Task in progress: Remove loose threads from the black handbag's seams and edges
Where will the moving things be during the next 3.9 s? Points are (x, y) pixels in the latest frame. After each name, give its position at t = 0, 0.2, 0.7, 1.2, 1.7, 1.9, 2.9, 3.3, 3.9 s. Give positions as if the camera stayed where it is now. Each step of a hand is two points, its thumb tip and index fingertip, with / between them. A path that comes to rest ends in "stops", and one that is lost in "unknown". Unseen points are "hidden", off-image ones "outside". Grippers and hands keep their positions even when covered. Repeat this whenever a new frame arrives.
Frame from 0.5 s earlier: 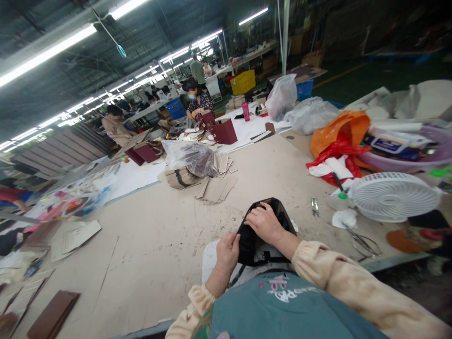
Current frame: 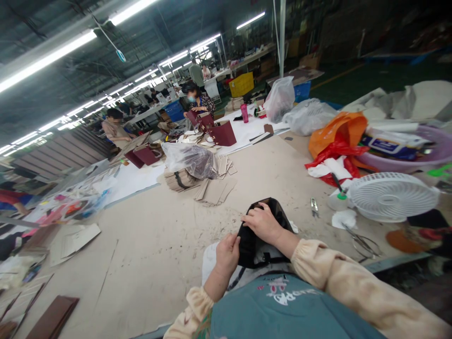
black handbag: (264, 239) (264, 241) (265, 235) (262, 234) (262, 233) (262, 234) (258, 231) (258, 233) (258, 235)
left hand: (237, 239)/(241, 238) (242, 237)/(242, 237) (241, 227)/(241, 236) (242, 227)/(242, 237) (242, 228)/(242, 237) (242, 227)/(241, 236) (241, 225)/(242, 225) (241, 215)/(241, 221) (244, 215)/(243, 223)
right hand: (246, 224)/(243, 222) (245, 223)/(244, 223) (253, 213)/(255, 214) (251, 211)/(254, 212) (251, 210)/(252, 210) (251, 210)/(253, 209) (247, 208)/(247, 207) (250, 211)/(249, 204) (253, 206)/(250, 200)

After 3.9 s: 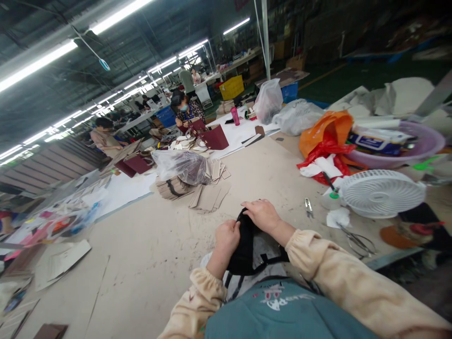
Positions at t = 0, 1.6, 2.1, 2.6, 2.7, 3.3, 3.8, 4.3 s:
black handbag: (253, 243) (263, 235) (267, 227) (252, 244) (258, 272) (265, 271) (260, 267) (258, 269)
left hand: (238, 223)/(237, 230) (241, 214)/(240, 218) (234, 218)/(237, 226) unknown
right hand: (246, 212)/(243, 206) (287, 246)/(293, 220) (296, 224)/(296, 227) (272, 219)/(271, 223) (274, 232)/(275, 236) (273, 240)/(272, 240) stops

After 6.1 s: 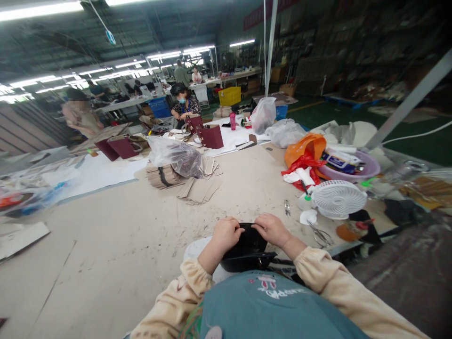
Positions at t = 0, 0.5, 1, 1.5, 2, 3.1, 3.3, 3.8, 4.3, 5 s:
left hand: (243, 230)/(240, 232) (238, 222)/(235, 225) (238, 221)/(235, 224) (238, 226)/(234, 228) (231, 221)/(229, 225) (230, 225)/(227, 228) (231, 231)/(225, 230) (227, 221)/(226, 224) stops
right hand: (253, 225)/(257, 230) (253, 224)/(257, 229) (252, 225)/(255, 227) (245, 224)/(249, 227) (245, 223)/(250, 226) (238, 222)/(242, 226) (240, 221)/(243, 225) (241, 220)/(244, 224) (241, 221)/(245, 224) (239, 224)/(242, 227)

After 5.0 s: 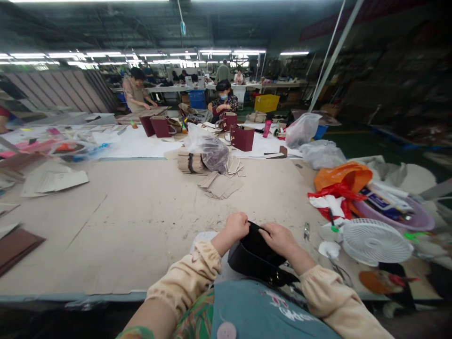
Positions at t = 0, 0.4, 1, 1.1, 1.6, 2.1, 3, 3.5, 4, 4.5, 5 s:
black handbag: (256, 254) (252, 256) (266, 256) (271, 257) (268, 259) (269, 260) (269, 249) stops
left hand: (248, 224)/(247, 225) (247, 225)/(245, 227) (247, 231)/(252, 215) (253, 227)/(258, 217) unknown
right hand: (261, 230)/(263, 234) (254, 228)/(259, 234) (270, 225)/(271, 230) (273, 225)/(275, 231) (271, 230)/(274, 236) (271, 232)/(272, 236) (273, 227)/(275, 233) (273, 227)/(276, 233) (272, 226)/(276, 233) (269, 225)/(273, 230) (267, 221)/(269, 227)

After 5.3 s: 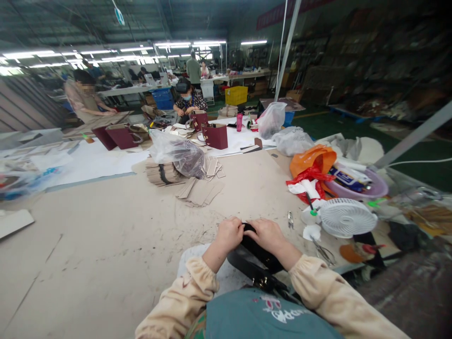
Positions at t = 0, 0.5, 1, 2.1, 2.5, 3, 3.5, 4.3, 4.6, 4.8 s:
black handbag: (253, 256) (256, 257) (258, 248) stops
left hand: (242, 226)/(241, 230) (243, 239)/(235, 222) (234, 225)/(237, 219) (241, 228)/(240, 228) (239, 222)/(239, 225) (239, 220)/(238, 224) (239, 220)/(238, 224) (237, 229)/(237, 222) (237, 228)/(239, 226) (239, 229)/(242, 227)
right hand: (247, 229)/(250, 228) (249, 223)/(251, 228) (252, 220)/(253, 223) (250, 221)/(251, 224) stops

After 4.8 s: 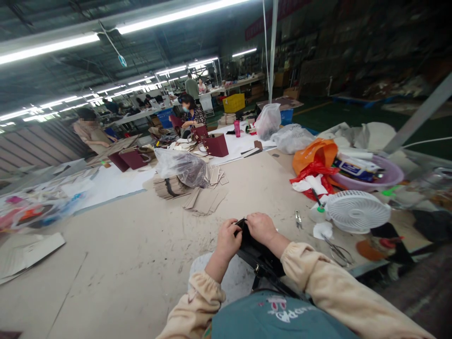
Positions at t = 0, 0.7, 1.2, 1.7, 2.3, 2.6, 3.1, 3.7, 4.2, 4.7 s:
left hand: (239, 232)/(243, 230) (243, 232)/(245, 226) (238, 229)/(241, 231) (238, 227)/(240, 231) stops

